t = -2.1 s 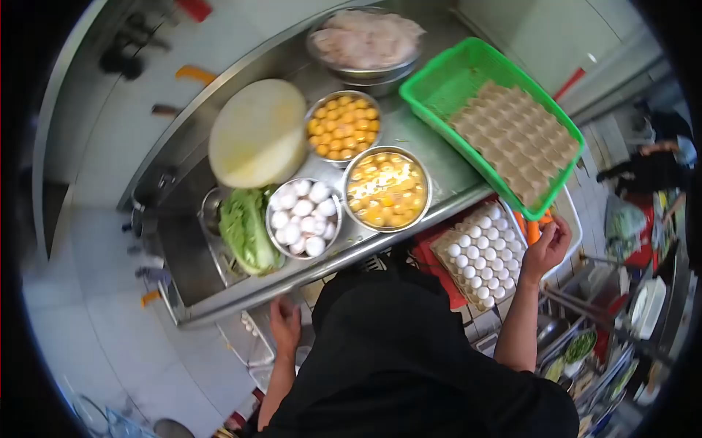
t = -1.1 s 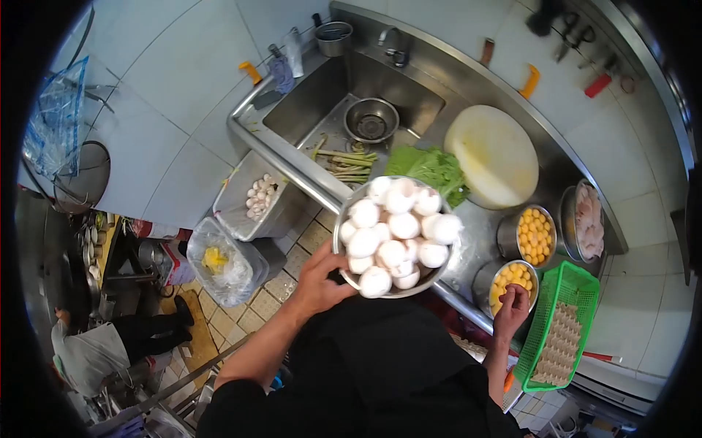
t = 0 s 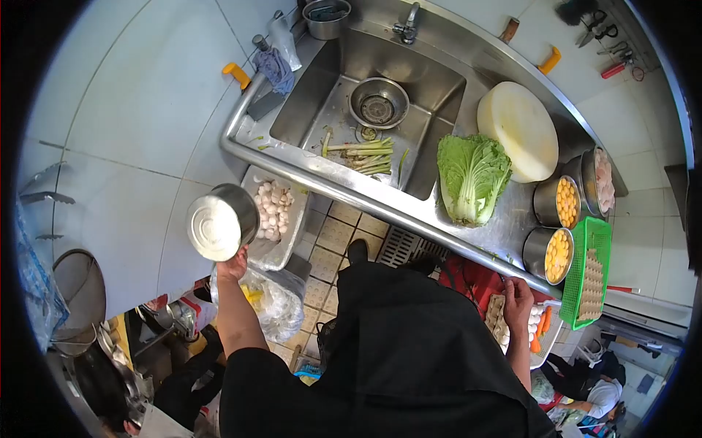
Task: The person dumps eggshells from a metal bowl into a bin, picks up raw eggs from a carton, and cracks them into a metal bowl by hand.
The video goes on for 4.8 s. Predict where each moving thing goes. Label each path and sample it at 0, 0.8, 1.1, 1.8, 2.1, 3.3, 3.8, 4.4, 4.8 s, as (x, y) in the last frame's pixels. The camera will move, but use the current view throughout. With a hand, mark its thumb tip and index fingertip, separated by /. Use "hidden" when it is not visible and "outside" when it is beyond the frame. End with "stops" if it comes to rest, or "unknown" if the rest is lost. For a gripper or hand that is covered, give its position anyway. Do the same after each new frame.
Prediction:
steel bowl: (223, 221) (494, 187) (547, 234) (521, 231) stops
white egg: hidden hidden hidden hidden (500, 359) (537, 292) (536, 273) (546, 239) (547, 237)
white egg: hidden hidden hidden hidden hidden (532, 305) (536, 289) (542, 261) (537, 266)
left hand: (220, 240)/(238, 242) (424, 209)/(409, 172) (515, 250)/(520, 234) (494, 245)/(502, 222) (507, 243)/(518, 218) (553, 267)/(564, 245) (558, 244)/(564, 226) (542, 243)/(551, 235) (544, 244)/(557, 233)
right hand: (509, 282)/(507, 283) (524, 322)/(524, 320) (518, 342)/(521, 344) (501, 354)/(501, 361) (502, 357)/(500, 363) (539, 294)/(538, 293) (532, 277)/(540, 269) (549, 244)/(544, 233) (546, 241)/(547, 232)

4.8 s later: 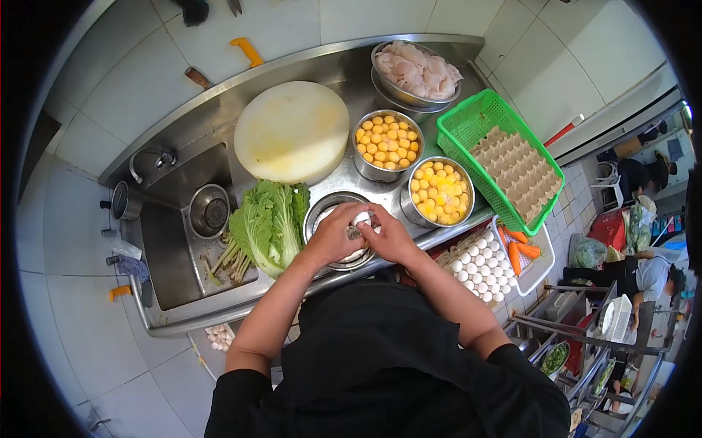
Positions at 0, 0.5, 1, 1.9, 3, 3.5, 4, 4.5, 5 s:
white egg: (362, 220) (327, 223) (349, 226) (304, 238) hidden hidden hidden hidden hidden
white egg: (393, 245) (405, 245) (366, 224) (314, 222) hidden hidden hidden hidden hidden
white egg: hidden hidden hidden hidden (490, 298) (503, 290) (409, 243) (380, 225) (355, 230)
white egg: hidden hidden hidden hidden hidden (498, 304) (422, 256) (393, 249) (400, 242)
left hand: (362, 231)/(366, 206) (326, 211)/(332, 208) (366, 233)/(368, 215) (307, 221)/(315, 210) (201, 363)/(204, 365) (173, 313)/(169, 312) (252, 213)/(241, 195) (380, 238)/(384, 215) (352, 238)/(360, 219)
right hand: (363, 226)/(364, 210) (403, 251)/(408, 235) (374, 219)/(362, 218) (457, 284)/(463, 282) (483, 298)/(496, 295) (509, 295)/(501, 288) (416, 249)/(420, 236) (387, 225)/(379, 216) (361, 235)/(356, 222)

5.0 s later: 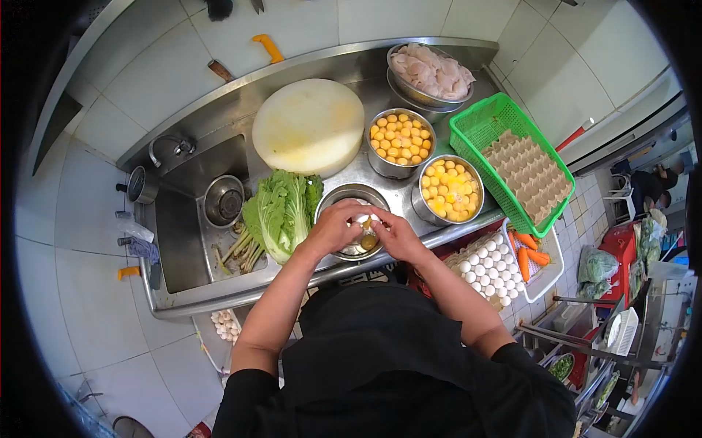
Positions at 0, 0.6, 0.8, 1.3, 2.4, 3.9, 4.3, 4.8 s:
white egg: (364, 220) (341, 206) (341, 218) (348, 218) (208, 334) hidden hidden hidden
white egg: (408, 234) (415, 227) (404, 241) (366, 215) (205, 322) hidden hidden hidden
white egg: hidden hidden hidden hidden hidden (503, 291) (437, 252) (397, 220)
white egg: hidden hidden hidden hidden hidden (499, 303) (469, 284) (406, 244)
left hand: (361, 227)/(370, 208) (332, 202)/(339, 197) (340, 203)/(346, 205) (362, 226)/(367, 202) (205, 328)/(196, 318) (191, 288)/(176, 289) (186, 235)/(169, 227) (388, 226)/(391, 202)
right hand: (371, 225)/(366, 213) (412, 232)/(413, 216) (406, 251)/(406, 231) (373, 208)/(365, 213) (474, 284)/(473, 285) (508, 296)/(507, 289) (439, 258)/(441, 248) (403, 222)/(396, 213)

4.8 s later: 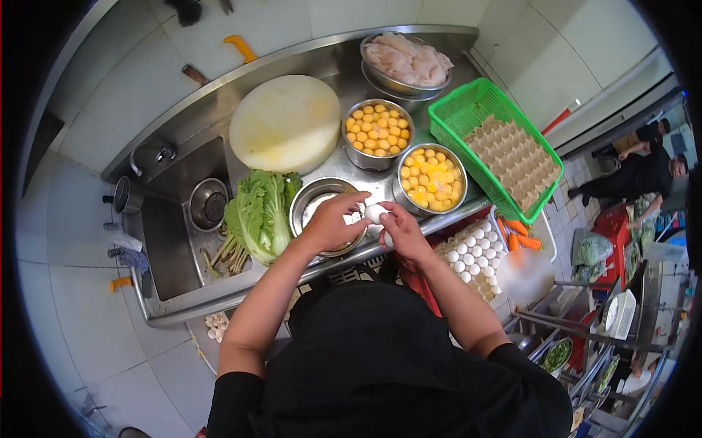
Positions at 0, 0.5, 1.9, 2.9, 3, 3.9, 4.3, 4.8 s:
steel bowl: (328, 217) (328, 217) (328, 217) (332, 218) (338, 217) (358, 207) stops
white egg: (375, 214) (342, 212) (324, 219) (221, 298) (216, 327) hidden hidden hidden
white egg: (386, 238) hidden (340, 213) (223, 287) (212, 316) hidden hidden hidden
left hand: (365, 220)/(367, 196) (335, 218)/(341, 198) (343, 225)/(342, 202) (221, 297)/(217, 280) (210, 319)/(209, 310) (193, 332)/(181, 346) (194, 311)/(177, 318) (187, 300)/(170, 301)
right hand: (382, 215)/(375, 207) (346, 213)/(343, 203) (350, 204)/(337, 214) (362, 227)/(373, 230) (372, 223)/(380, 227) (458, 274)/(476, 263) (466, 280)/(479, 267) (467, 275)/(477, 273)

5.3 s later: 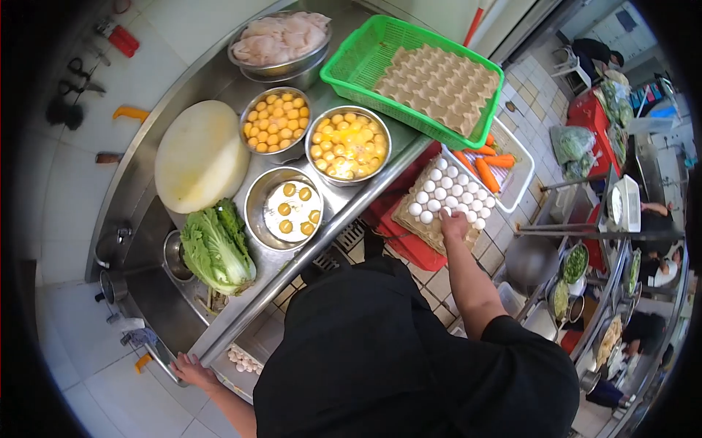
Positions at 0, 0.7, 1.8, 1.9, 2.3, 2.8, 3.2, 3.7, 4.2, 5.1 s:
white egg: (445, 212) (339, 213) (278, 208) (280, 208) (243, 216) (274, 219) (271, 224) (271, 225) (203, 346) hidden
white egg: hidden (355, 221) hidden hidden (335, 200) (319, 204) (285, 210) (276, 210) (196, 335) hidden
left hand: (178, 355)/(171, 360) (191, 265)/(164, 253) (281, 221)/(275, 195) (287, 219)/(277, 193) (237, 208)/(241, 204) (294, 218)/(285, 203) (287, 223)/(280, 200) (282, 221)/(271, 198) (197, 345)/(191, 332) (204, 381)/(205, 381)
right hand: (442, 211)/(452, 216) (346, 217)/(341, 200) (281, 209)/(280, 191) (284, 209)/(285, 192) (334, 212)/(333, 188) (327, 194)/(318, 195) (294, 198)/(289, 198) (277, 209)/(278, 194) (398, 204)/(396, 199) (448, 204)/(447, 210)

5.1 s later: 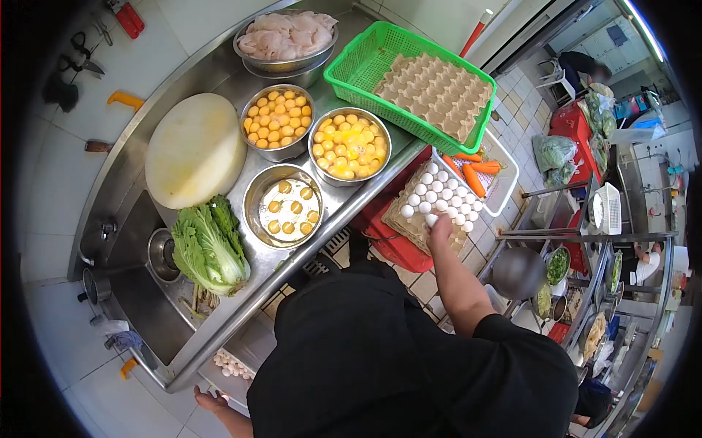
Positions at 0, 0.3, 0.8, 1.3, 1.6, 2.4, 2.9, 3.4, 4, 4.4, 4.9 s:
white egg: (441, 206) (426, 207) (392, 214) (339, 203) (299, 198) (274, 196) (264, 216) (283, 213) (269, 217) (195, 326) hidden
white egg: (431, 220) (422, 223) (402, 228) (353, 221) (319, 214) (310, 203) (339, 209) (298, 202) (278, 203) (200, 314) hidden
left hand: (194, 387)/(194, 387) (177, 387)/(178, 386) (148, 375)/(144, 377) (245, 238)/(221, 215) (295, 212)/(295, 186) (281, 202)/(268, 189) (265, 200)/(265, 200) (299, 215)/(298, 193) (280, 215)/(274, 191) (200, 329)/(187, 305) (210, 400)/(208, 408)
right hand: (439, 207)/(437, 212) (423, 202)/(432, 213) (398, 217)/(396, 202) (343, 208)/(342, 191) (306, 195)/(296, 188) (295, 205)/(289, 189) (338, 215)/(337, 197) (308, 192)/(297, 193) (282, 204)/(277, 180) (367, 204)/(365, 203) (402, 207)/(417, 206)

